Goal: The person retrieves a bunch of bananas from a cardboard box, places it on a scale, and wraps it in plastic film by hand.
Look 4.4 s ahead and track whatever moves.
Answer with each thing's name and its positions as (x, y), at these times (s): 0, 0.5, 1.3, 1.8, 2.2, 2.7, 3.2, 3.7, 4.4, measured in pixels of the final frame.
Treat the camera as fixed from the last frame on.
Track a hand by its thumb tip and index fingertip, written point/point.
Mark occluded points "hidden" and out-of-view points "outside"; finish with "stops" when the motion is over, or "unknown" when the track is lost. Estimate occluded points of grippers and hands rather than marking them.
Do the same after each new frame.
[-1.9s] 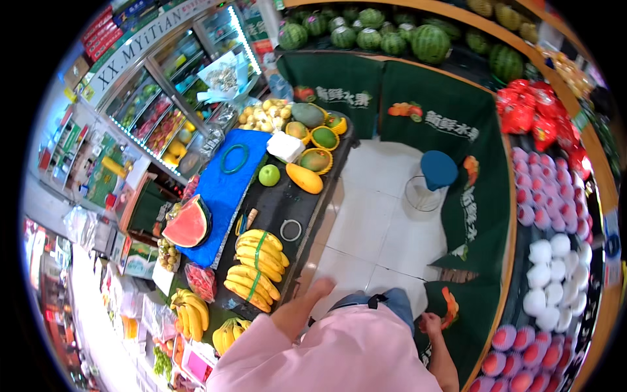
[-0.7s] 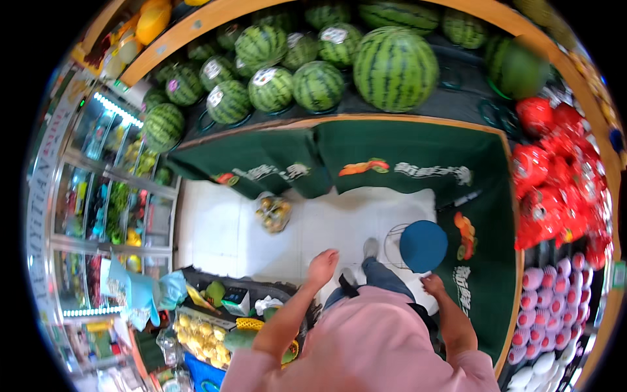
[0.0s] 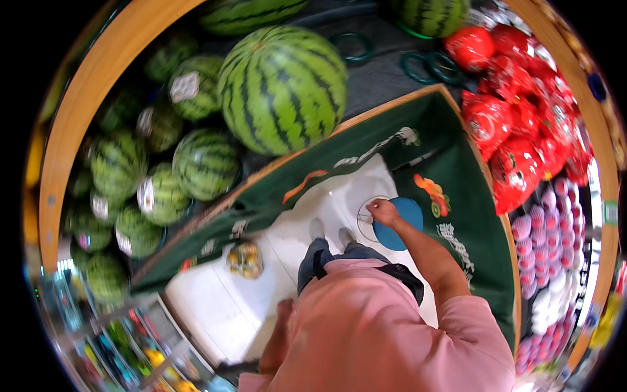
green printed cloth cover: (458, 245) (458, 245) (458, 245) (458, 245) (435, 202) (481, 266) (485, 246) (528, 256) (528, 256)
left hand: (292, 299)/(291, 303) (271, 228)/(269, 229) (359, 182)/(357, 186) (422, 168)/(420, 161) (425, 189)/(424, 185) (487, 196)/(485, 203) (511, 254)/(514, 257) (565, 268)/(566, 268) (557, 255)/(554, 258)
right hand: (368, 208)/(373, 213) (404, 278)/(402, 287) (433, 246)/(429, 251) (412, 266)/(404, 271) (416, 232)/(414, 239) (478, 189)/(484, 190) (481, 262)/(495, 280) (524, 339)/(528, 345) (528, 341)/(532, 345)

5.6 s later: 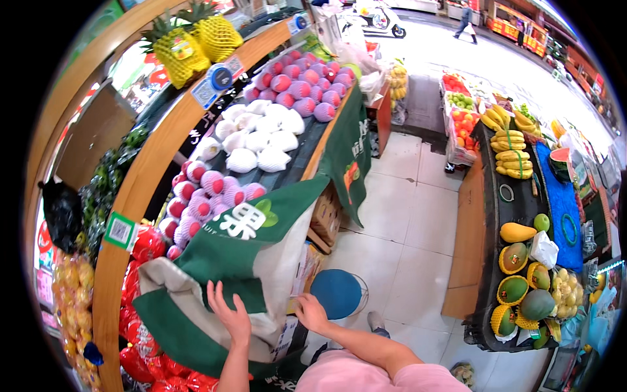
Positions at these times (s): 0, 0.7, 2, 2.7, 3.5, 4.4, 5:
green printed cloth cover: (235, 260) (258, 239) stops
round blue stool: (335, 293) (335, 300) (362, 236) (362, 236) (362, 236) (362, 236) hidden
white Premium Bananas box lid: (299, 274) (299, 274) (299, 271) (330, 297) (339, 304) (451, 388) (538, 371)
plastic-lined cardboard banana box base: hidden hidden (310, 272) (332, 291) (346, 297) (457, 388) (539, 371)
brown cardboard sheet: hidden hidden hidden (340, 278) (353, 293) outside (572, 362)
left hand: (234, 298)/(220, 285) (320, 358)/(320, 355) (314, 330)/(314, 327) (276, 292)/(267, 294) (299, 263)/(308, 270) (480, 316)/(467, 325) (576, 325)/(564, 330)
right hand: (298, 308)/(298, 300) (338, 316)/(332, 327) (288, 280)/(301, 279) (381, 288)/(378, 291) (396, 315)/(392, 318) outside outside

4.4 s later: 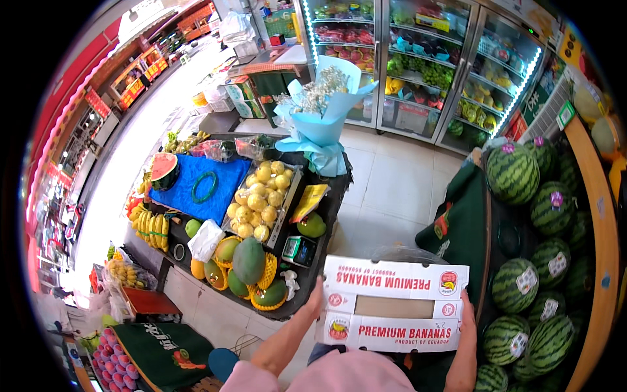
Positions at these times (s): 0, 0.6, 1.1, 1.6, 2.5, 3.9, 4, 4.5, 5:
white Premium Bananas box lid: (394, 307) (425, 190) (400, 145) (375, 104) (347, 163) (353, 173) (350, 171) (371, 163) (406, 184)
plastic-lined cardboard banana box base: (394, 304) (425, 189) (401, 142) (375, 103) (345, 161) (350, 177) stops
brown cardboard sheet: (394, 308) (424, 156) (413, 82) (363, 59) (328, 121) (336, 126) stops
left hand: (322, 277)/(333, 282) (390, 124)/(391, 140) (365, 94)/(367, 108) (322, 94)/(328, 105) (371, 180)/(367, 179) (377, 176)/(378, 176) (376, 172)/(378, 174) (408, 137)/(409, 149) (416, 139)/(424, 154)
right hand: (464, 291)/(454, 293) (478, 211)/(468, 207) (456, 138)/(446, 141) (406, 69)/(401, 76) (306, 137)/(312, 140) (312, 164)/(316, 168) (310, 161)/(313, 165) (306, 131)/(307, 143) (350, 159)/(343, 167)

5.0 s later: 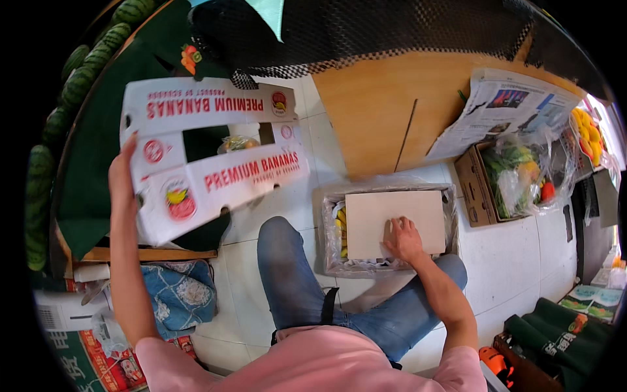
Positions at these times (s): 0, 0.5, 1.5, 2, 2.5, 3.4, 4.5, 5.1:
white Premium Bananas box lid: (216, 152) (276, 127) (279, 124) (285, 135) (301, 144) (301, 144) (301, 144) hidden
bunch of yellow bananas: hidden hidden hidden (412, 227) (410, 228) (410, 230) (494, 243) hidden
left hand: (131, 139)/(142, 138) (278, 123)/(256, 106) (276, 108)/(261, 97) (270, 108)/(262, 96) (398, 221)/(399, 225) (400, 228)/(404, 230) (509, 263)/(499, 252) unknown
right hand: (387, 242)/(394, 220) (403, 211)/(407, 195) (390, 226)/(412, 216) (365, 235)/(375, 219) (359, 265)/(360, 252) (432, 223)/(434, 218) (516, 239)/(498, 213) unknown

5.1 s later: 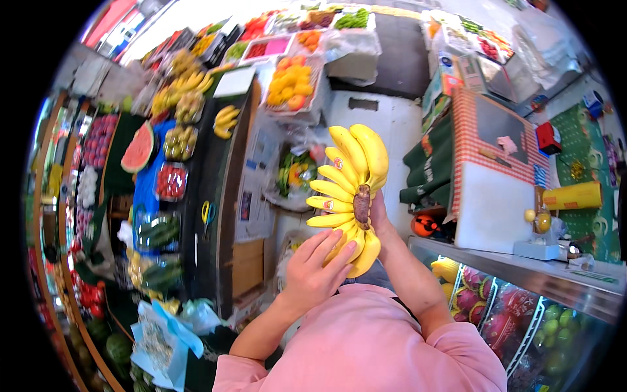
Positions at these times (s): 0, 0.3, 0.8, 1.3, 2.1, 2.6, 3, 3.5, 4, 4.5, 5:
bunch of yellow bananas: (351, 199) (408, 125) (473, 78) (505, 85) (548, 86) (507, 92) (496, 117) (485, 107) (506, 91) (528, 58) (528, 58)
small pink rag: (506, 145) (506, 145) (506, 145) (506, 145) (506, 145) (522, 160) (535, 174) (562, 158) stops
yellow roll of plastic film: (571, 196) (571, 196) (571, 196) (571, 196) (571, 196) (571, 196) (571, 196) (587, 215) (600, 195) (589, 150) (570, 138)
left hand: (343, 261)/(348, 244) (395, 180)/(414, 160) (451, 85)/(459, 71) (489, 82)/(500, 73) (540, 61)/(541, 54) (516, 81)/(507, 84) (495, 99)/(493, 107) (483, 91)/(482, 94) (503, 79)/(504, 80) (551, 78)/(563, 103) (562, 83)/(557, 84)
right hand: (366, 168)/(336, 166) (429, 112)/(404, 99) (490, 93)/(476, 70) (516, 102)/(510, 83) (554, 110)/(549, 89) (517, 126)/(520, 128) (538, 168)/(541, 169) (612, 200)/(620, 212) unknown

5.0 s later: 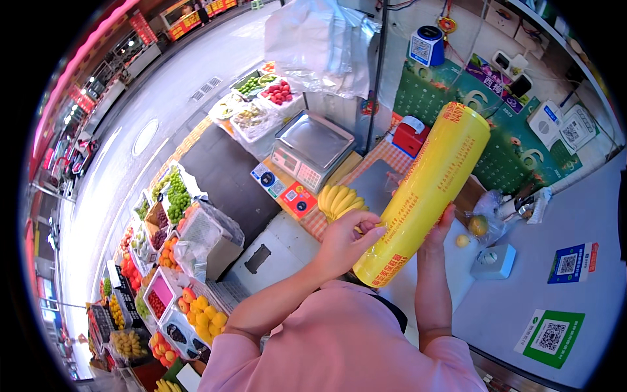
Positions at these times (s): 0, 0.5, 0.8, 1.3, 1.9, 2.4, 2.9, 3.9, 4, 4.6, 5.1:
yellow roll of plastic film: (423, 194) (421, 193) (409, 188) (409, 194) (412, 196) (413, 195) (388, 200) (395, 212) (396, 212) (386, 218) (389, 222)
left hand: (380, 230)/(376, 224) (365, 259)/(366, 259) (365, 214)/(363, 210) (367, 206)/(364, 196) (364, 177)/(365, 171) (372, 169)/(371, 171) (344, 173)/(349, 179) (351, 229)/(364, 238) (352, 229)/(362, 238) (310, 206)/(326, 215) (276, 204)/(290, 202)
right hand: (453, 207)/(423, 178) (437, 223)/(419, 190) (419, 234)/(402, 188) (416, 233)/(400, 190) (426, 230)/(407, 194) (427, 224)/(405, 192) (409, 202)/(385, 188) (408, 187)/(368, 185) (408, 187)/(368, 184) (397, 187)/(367, 192) (400, 200)/(369, 196)

